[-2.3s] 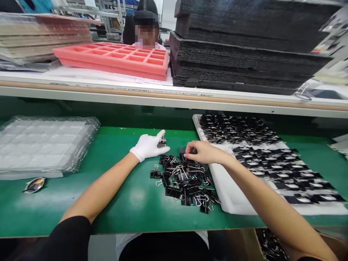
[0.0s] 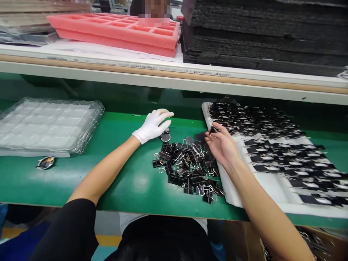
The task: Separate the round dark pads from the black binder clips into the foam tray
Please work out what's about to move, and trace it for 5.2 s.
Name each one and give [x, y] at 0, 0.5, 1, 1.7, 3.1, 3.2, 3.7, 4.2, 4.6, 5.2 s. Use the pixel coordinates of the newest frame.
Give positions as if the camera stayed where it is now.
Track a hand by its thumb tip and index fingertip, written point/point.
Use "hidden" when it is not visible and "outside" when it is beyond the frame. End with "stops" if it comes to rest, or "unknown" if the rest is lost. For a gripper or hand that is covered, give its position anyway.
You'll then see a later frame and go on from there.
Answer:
round watch part with dark pad and binder clip: [165, 135] [165, 127] [164, 129] [167, 131] [170, 131] [171, 131] [170, 131] [164, 128] [164, 122] [175, 129]
black binder clip: [213, 131] [189, 124] [177, 131] [179, 132] [180, 132] [180, 132] [179, 132] [169, 122] [172, 123] [182, 130]
left hand: [170, 123]/[174, 118] [161, 122]/[156, 125] [166, 133]/[164, 126] [167, 135]/[165, 129] [170, 135]/[170, 128] [171, 135]/[170, 128] [172, 135]/[171, 128] [168, 133]/[165, 121] [162, 118]/[162, 123] [174, 126]/[168, 128]
right hand: [210, 134]/[213, 123] [185, 125]/[184, 119] [173, 125]/[174, 124] [177, 113]/[175, 113] [181, 114]/[179, 115] [181, 114]/[179, 115] [180, 113]/[180, 115] [178, 144]/[180, 138] [185, 126]/[185, 114] [178, 132]/[177, 126]

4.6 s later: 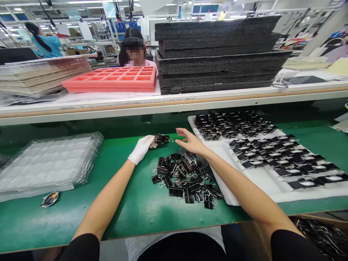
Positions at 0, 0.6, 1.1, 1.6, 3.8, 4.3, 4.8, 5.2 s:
round watch part with dark pad and binder clip: [158, 140] [168, 144] [248, 158] [261, 169] hidden hidden hidden hidden
black binder clip: [165, 139] [175, 144] [257, 159] [271, 167] hidden hidden hidden hidden
left hand: [155, 137]/[157, 141] [166, 142]/[163, 144] [165, 143]/[168, 142] [167, 145]/[169, 144] unknown
right hand: [176, 140]/[175, 130] [171, 147]/[170, 142] [257, 156]/[253, 153] [269, 169]/[265, 167] [195, 155]/[187, 150] [193, 151]/[187, 141] unknown

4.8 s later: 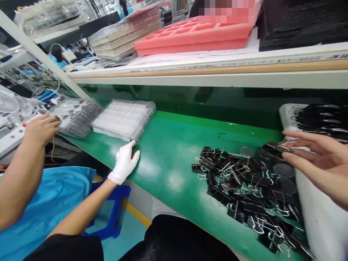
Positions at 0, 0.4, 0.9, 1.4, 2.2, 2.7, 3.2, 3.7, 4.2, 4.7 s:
round metal watch part: hidden hidden [204, 135] [205, 133] [206, 134] [208, 135] [211, 137] [210, 135] stops
round dark pad: [247, 152] [247, 152] [247, 148] [239, 140] [217, 135] [210, 133] [212, 135] [211, 133] stops
black binder clip: hidden hidden hidden hidden hidden hidden [231, 152] [225, 138] stops
left hand: [138, 151]/[136, 143] [186, 143]/[187, 133] [212, 138]/[210, 122] [212, 139]/[206, 126] [211, 140]/[208, 130] [212, 142]/[212, 127] [213, 133]/[210, 123] [211, 132]/[211, 128] [212, 140]/[207, 123] [211, 138]/[206, 128]

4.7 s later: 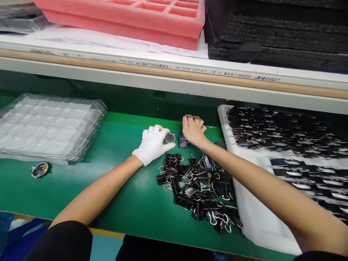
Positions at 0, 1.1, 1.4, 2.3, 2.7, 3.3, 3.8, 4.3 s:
round metal watch part: [170, 138] [176, 140] [177, 141] [174, 141] [173, 149] stops
round dark pad: [170, 137] [176, 139] [177, 140] [174, 139] [173, 148] stops
black binder clip: [183, 141] [184, 141] [184, 141] [181, 139] [173, 142] stops
black binder clip: hidden hidden hidden hidden [200, 148] [203, 151] [209, 156] [216, 152]
left hand: [173, 143]/[168, 133] [178, 145]/[175, 135] [179, 147]/[175, 136] [178, 145]/[179, 130] [174, 141]/[174, 135] [175, 147]/[177, 135] stops
right hand: [184, 117]/[183, 117] [189, 117]/[188, 117] [190, 118]/[188, 118] [197, 149]/[195, 145] [201, 146]/[203, 148] [207, 148]/[213, 153] [207, 160]/[202, 147] [213, 154]/[207, 144]

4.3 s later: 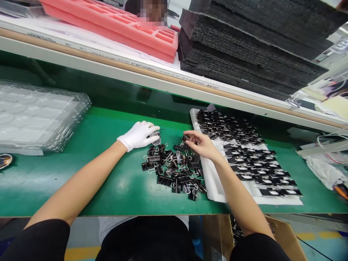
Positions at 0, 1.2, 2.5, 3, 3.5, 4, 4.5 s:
round metal watch part: [156, 141] [156, 141] [157, 133] [160, 132] [164, 132] [164, 131] [163, 136]
round dark pad: [156, 141] [156, 140] [157, 132] [160, 132] [164, 132] [164, 130] [163, 134]
black binder clip: [188, 140] [190, 136] [169, 133] [169, 134] [169, 134] [168, 131] [170, 135]
left hand: [157, 137]/[159, 130] [158, 137]/[159, 131] [153, 136]/[155, 126] [158, 136]/[155, 128] [162, 137]/[158, 128] [163, 135]/[160, 126] [157, 119]/[149, 137]
right hand: [186, 141]/[182, 134] [190, 139]/[189, 134] [163, 112]/[162, 113] [170, 114]/[166, 116] [172, 114]/[167, 116] [171, 111]/[166, 114] [165, 138]/[165, 136]

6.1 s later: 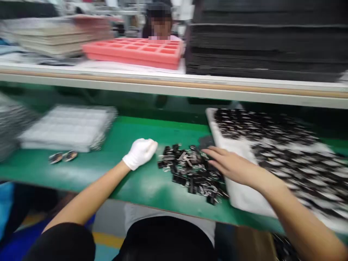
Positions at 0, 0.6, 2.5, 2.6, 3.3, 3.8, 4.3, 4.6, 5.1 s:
round metal watch part: [70, 156] [71, 158] hidden hidden [166, 133] [166, 134] [166, 138] stops
round dark pad: hidden hidden [175, 132] [174, 132] [169, 132] [167, 133] [166, 137] stops
black binder clip: hidden hidden hidden hidden hidden hidden [182, 150] [185, 143] [180, 137]
left hand: [154, 144]/[152, 150] [79, 159]/[72, 154] unknown
right hand: [213, 161]/[203, 153] [210, 161]/[204, 157] [179, 132]/[179, 135] unknown

